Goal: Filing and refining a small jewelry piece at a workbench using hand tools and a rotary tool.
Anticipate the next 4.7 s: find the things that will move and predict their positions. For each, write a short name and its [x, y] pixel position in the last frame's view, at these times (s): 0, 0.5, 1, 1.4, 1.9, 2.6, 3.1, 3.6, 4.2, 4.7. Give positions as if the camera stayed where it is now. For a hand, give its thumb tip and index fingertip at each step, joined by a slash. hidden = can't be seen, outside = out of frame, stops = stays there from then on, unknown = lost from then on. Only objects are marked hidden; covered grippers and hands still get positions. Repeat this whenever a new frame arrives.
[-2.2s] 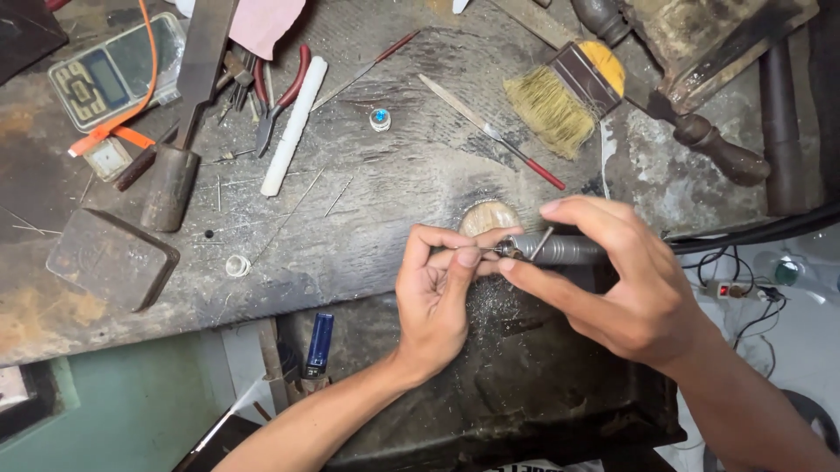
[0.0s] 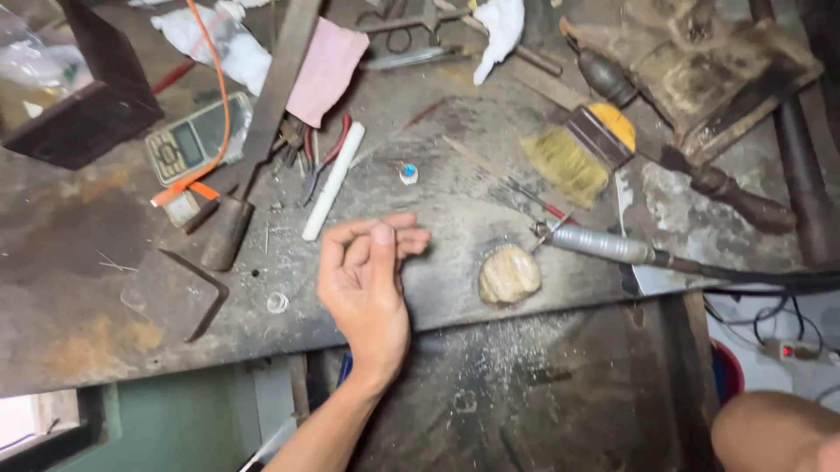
silver rotary tool handpiece: [598, 244] [598, 244] [598, 244] [598, 244] [598, 244] [598, 244] [598, 244] [598, 244] [586, 247] [576, 237]
thin drill bit: [367, 250] [367, 250] [367, 250] [367, 250] [367, 250] [367, 250] [367, 250] [367, 250] [429, 245] [487, 241]
left hand: [385, 229]/[381, 231] [388, 228]/[387, 230] [391, 225]/[388, 223] [413, 240]/[413, 229] [438, 249]/[431, 227] [339, 238]/[341, 230] [367, 455]/[338, 430] [409, 369]/[411, 372] [354, 275]/[365, 233] [477, 222]/[475, 217]

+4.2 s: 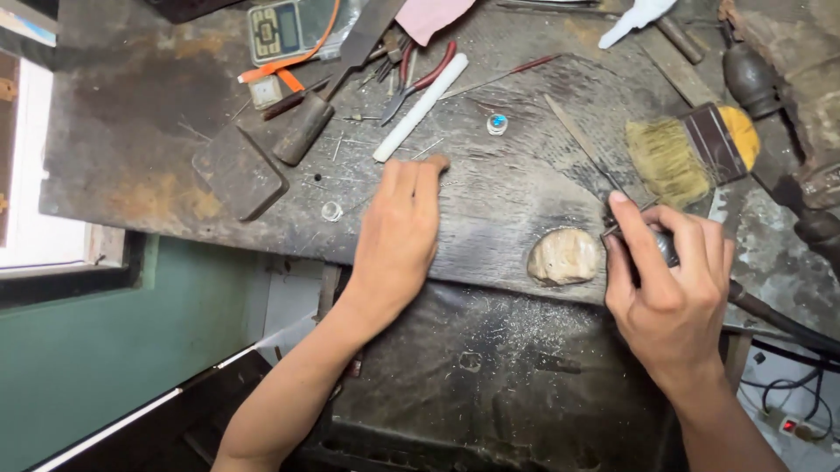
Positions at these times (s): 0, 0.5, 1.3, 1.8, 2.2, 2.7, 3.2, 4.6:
silver rotary tool handpiece: [660, 246] [660, 230] [618, 231] [608, 236] [610, 235] [611, 236] [605, 234] [615, 237]
T-shaped chuck key: [614, 226] [642, 215] [600, 217] [594, 223] [596, 222] [608, 236] [597, 216] [596, 223]
thin drill bit: [517, 193] [571, 204] [561, 206] stops
left hand: [415, 199]/[440, 160] [569, 180]/[565, 175] [550, 205]/[539, 205] [550, 209]/[539, 209] [550, 206]/[538, 207] [551, 208]/[539, 207] stops
right hand: [618, 229]/[615, 200] [634, 228]/[687, 179] [615, 228]/[617, 185] [639, 231]/[603, 224] [648, 231]/[603, 229] [642, 228]/[605, 224] [628, 232]/[604, 221] [632, 245]/[599, 239]

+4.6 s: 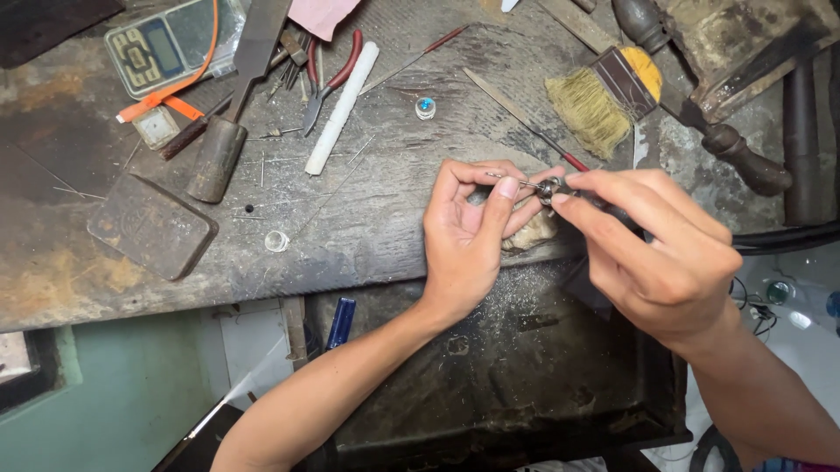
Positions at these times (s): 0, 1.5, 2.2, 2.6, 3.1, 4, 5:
silver rotary tool handpiece: [571, 195] [587, 197] [560, 188] [560, 201] [695, 294] [684, 290] [635, 250]
T-shaped chuck key: [555, 187] [542, 188] [541, 193] [552, 204] [652, 311] [648, 309] [654, 256]
thin drill bit: [511, 178] [516, 180] [517, 183] [524, 195] hidden hidden hidden
left hand: [510, 186]/[497, 188] [537, 206]/[522, 167] [535, 211]/[520, 194] [549, 225]/[527, 210] [628, 291]/[638, 303] [617, 293]/[635, 310] [589, 245]/[580, 240]
right hand: [595, 200]/[562, 202] [543, 221]/[550, 210] [588, 193]/[588, 230] [569, 209]/[596, 242] [685, 325]/[683, 314] [685, 306]/[675, 317] [669, 262]/[682, 272]

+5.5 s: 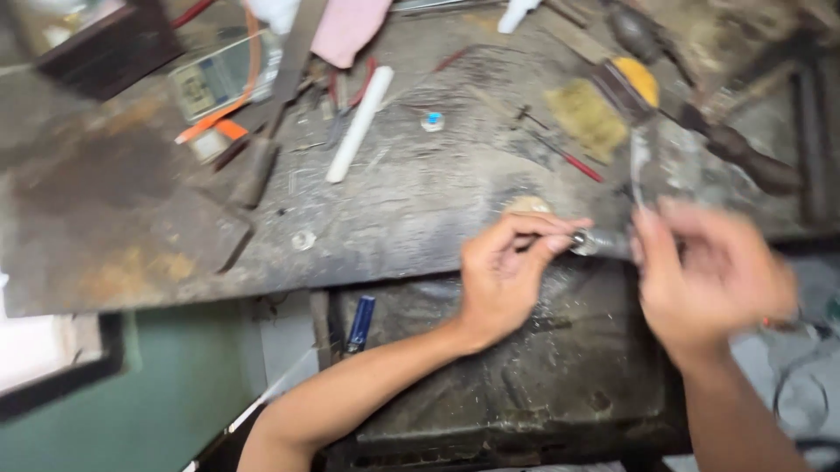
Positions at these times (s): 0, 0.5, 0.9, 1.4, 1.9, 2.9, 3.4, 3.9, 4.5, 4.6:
silver rotary tool handpiece: [604, 244] [632, 304] [593, 318] [572, 320] stops
thin drill bit: hidden [563, 307] [531, 325] [518, 328] stops
silver ring without a stone: [303, 240] [303, 240] [305, 241] [227, 212] [450, 226] [537, 202] [547, 200] stops
graver with dark bulb handle: [635, 31] [635, 31] [635, 31] [635, 31] [635, 31] hidden hidden [604, 224] stops
left hand: [564, 238]/[563, 238] [508, 326]/[513, 328] [299, 256]/[298, 242] [249, 209]/[241, 220] [467, 234]/[453, 235] [528, 194]/[545, 190] [543, 198]/[541, 198] stops
right hand: [649, 206]/[672, 209] [653, 298]/[638, 290] [587, 329]/[603, 299] [606, 361]/[601, 326] [612, 309]/[620, 269] unknown

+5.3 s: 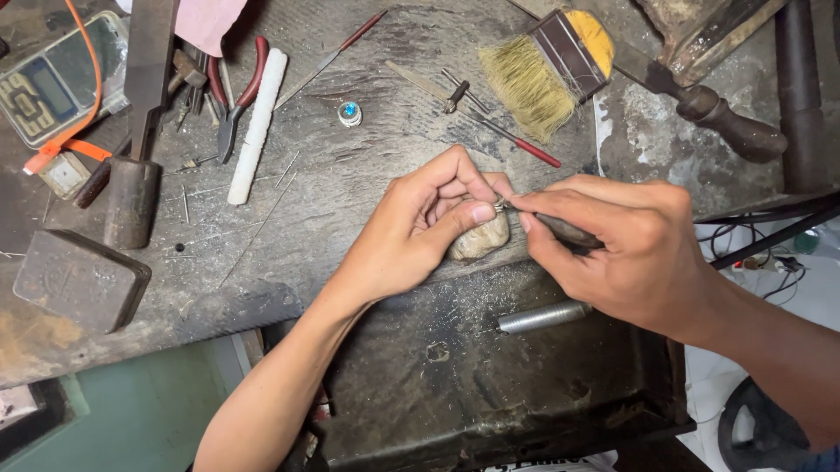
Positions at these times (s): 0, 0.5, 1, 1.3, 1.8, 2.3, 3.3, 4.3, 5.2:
silver ring without a stone: [501, 205] [501, 207] [499, 208] [497, 210] [499, 212] [501, 213] [486, 186] [498, 201] [500, 202]
graver with dark bulb handle: [564, 229] [554, 227] [514, 210] [510, 211] [509, 214] [554, 225] [572, 229] [563, 224] [552, 221]
left hand: [493, 207]/[485, 208] [495, 205]/[478, 211] [494, 209]/[478, 214] [492, 211]/[477, 215] [490, 211]/[475, 217] [495, 212]/[479, 217] [491, 204]/[492, 170] [489, 206]/[493, 200] [492, 201]/[486, 205]
right hand: [528, 213]/[516, 198] [525, 211]/[534, 215] [519, 210]/[539, 211] [518, 210]/[538, 218] [517, 200]/[548, 216] [524, 210]/[533, 207] [532, 218]/[529, 197] [527, 211]/[506, 189] [523, 206]/[531, 215]

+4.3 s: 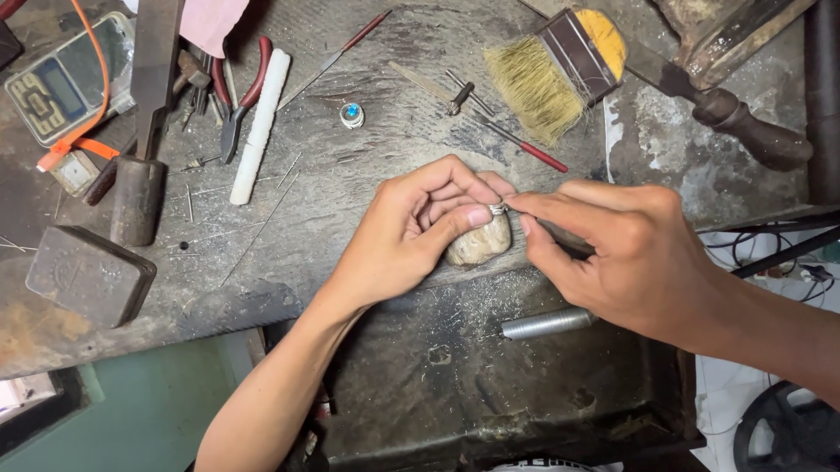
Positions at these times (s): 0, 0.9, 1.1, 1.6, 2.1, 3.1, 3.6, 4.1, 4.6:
thin drill bit: [491, 333] [491, 333] [491, 333] [491, 333] [491, 333] [491, 333] [491, 333] [491, 333] [493, 350]
silver ring without a stone: [497, 208] [500, 210] [497, 212] [496, 212] [492, 217] [490, 214] [480, 205] stops
graver with dark bulb handle: [562, 236] [550, 233] [508, 211] [500, 214] [539, 233] [556, 223] [458, 62] outside outside
left hand: [488, 214]/[493, 208] [492, 209]/[485, 213] [489, 210]/[485, 215] [489, 211]/[482, 218] [487, 216]/[478, 223] [485, 219]/[484, 214] [476, 217]/[451, 192] [479, 224]/[458, 194] [473, 218]/[442, 175]
right hand: [528, 219]/[507, 197] [525, 214]/[532, 223] [532, 212]/[532, 212] [528, 202]/[540, 207] [522, 214]/[557, 240] [517, 197]/[529, 192] [476, 80]/[453, 35] [618, 334]/[619, 310] [556, 344]/[571, 319]

